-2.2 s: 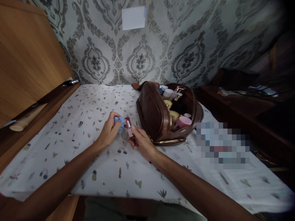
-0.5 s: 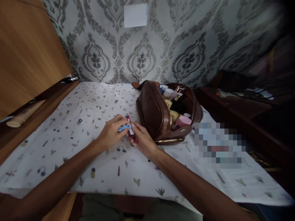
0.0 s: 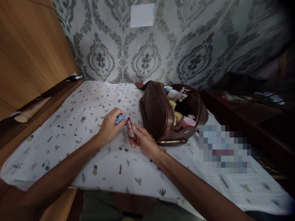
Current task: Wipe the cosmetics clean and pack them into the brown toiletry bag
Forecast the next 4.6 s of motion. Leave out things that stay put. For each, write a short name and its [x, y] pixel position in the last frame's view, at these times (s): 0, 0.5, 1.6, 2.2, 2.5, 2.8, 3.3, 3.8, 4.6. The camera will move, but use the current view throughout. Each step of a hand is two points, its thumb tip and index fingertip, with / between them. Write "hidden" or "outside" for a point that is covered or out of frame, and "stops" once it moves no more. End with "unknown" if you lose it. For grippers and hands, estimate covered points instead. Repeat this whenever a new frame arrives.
blue cleaning cloth: [121, 118] [127, 130] [120, 119] [126, 131] [126, 132] [123, 122] [122, 121] [124, 129] [122, 122]
red lipstick with clear cap: [130, 128] [134, 125] [130, 129] [134, 124] [135, 124] [130, 130] [130, 129] [134, 125] [131, 128]
left hand: [125, 118]/[125, 118] [131, 130]/[133, 133] [126, 119]/[124, 121] [132, 130]/[133, 132] [132, 132]/[133, 134] [128, 122]/[127, 125] [128, 123]/[126, 125] [131, 132]/[131, 134] [128, 123]/[127, 125]
right hand: [131, 125]/[128, 129] [134, 123]/[132, 127] [130, 128]/[127, 125] [134, 124]/[132, 122] [134, 123]/[131, 122] [130, 128]/[126, 128] [131, 127]/[128, 123] [134, 124]/[135, 119] [132, 128]/[131, 119]

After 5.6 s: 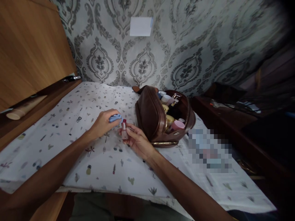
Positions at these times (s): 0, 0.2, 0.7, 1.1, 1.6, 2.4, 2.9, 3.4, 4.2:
blue cleaning cloth: [115, 118] [116, 119] [123, 132] [118, 120] [122, 133] [114, 118] [116, 131] [123, 132] [156, 128]
red lipstick with clear cap: [124, 130] [125, 129] [132, 124] [127, 130] [130, 126] [125, 130] [131, 126] [144, 133] [192, 106]
left hand: [121, 118]/[119, 120] [123, 120]/[121, 122] [128, 133]/[129, 135] [123, 120]/[122, 122] [128, 134]/[128, 135] [122, 117]/[119, 120] [126, 115]/[124, 124] [131, 123]/[131, 132] [149, 128]/[172, 115]
right hand: [126, 128]/[123, 125] [126, 128]/[124, 124] [129, 124]/[127, 122] [129, 125]/[124, 129] [131, 122]/[128, 126] [123, 130]/[125, 129] [129, 130]/[132, 125] [143, 143]/[144, 132] [189, 108]/[188, 102]

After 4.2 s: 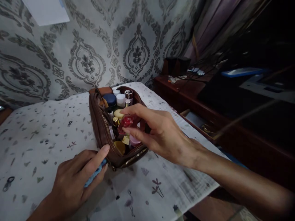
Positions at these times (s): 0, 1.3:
blue cleaning cloth: [95, 173] [91, 163]
red lipstick with clear cap: [126, 123] [120, 125]
right hand: [124, 128]/[119, 120] [121, 127]/[115, 127]

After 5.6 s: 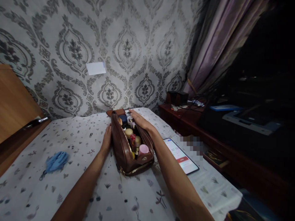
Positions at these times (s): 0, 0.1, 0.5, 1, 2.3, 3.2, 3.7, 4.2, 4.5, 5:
left hand: [111, 124]/[113, 122] [109, 121]/[110, 118] [133, 118]/[135, 116] [132, 119]/[133, 117] [116, 104]/[119, 110] [126, 107]/[128, 104] [122, 111]/[125, 105] [119, 115]/[120, 111] [117, 118]/[120, 115] [118, 115]/[113, 118]
right hand: [128, 113]/[126, 109] [128, 112]/[126, 109] [135, 105]/[123, 111] unknown

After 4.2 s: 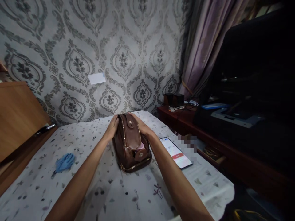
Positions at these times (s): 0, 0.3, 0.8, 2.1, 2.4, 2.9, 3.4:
left hand: [119, 118]/[120, 114] [117, 120]/[120, 118] [117, 118]/[113, 121] [121, 124]/[120, 117] [127, 153]/[121, 129] [136, 150]/[122, 132] [132, 149]/[129, 132]
right hand: [128, 123]/[126, 113] [129, 122]/[127, 113] [129, 122]/[128, 112] [129, 124]/[127, 113] [129, 124]/[127, 113] [132, 130]/[129, 116] [137, 133]/[134, 122]

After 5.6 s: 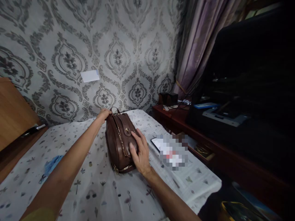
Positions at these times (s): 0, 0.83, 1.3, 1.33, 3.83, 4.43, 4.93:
right hand: [131, 144]/[131, 133] [132, 144]/[129, 134] [132, 142]/[129, 133] [132, 142]/[129, 133] [115, 136]/[118, 125] [114, 138]/[118, 126] [108, 140]/[113, 128]

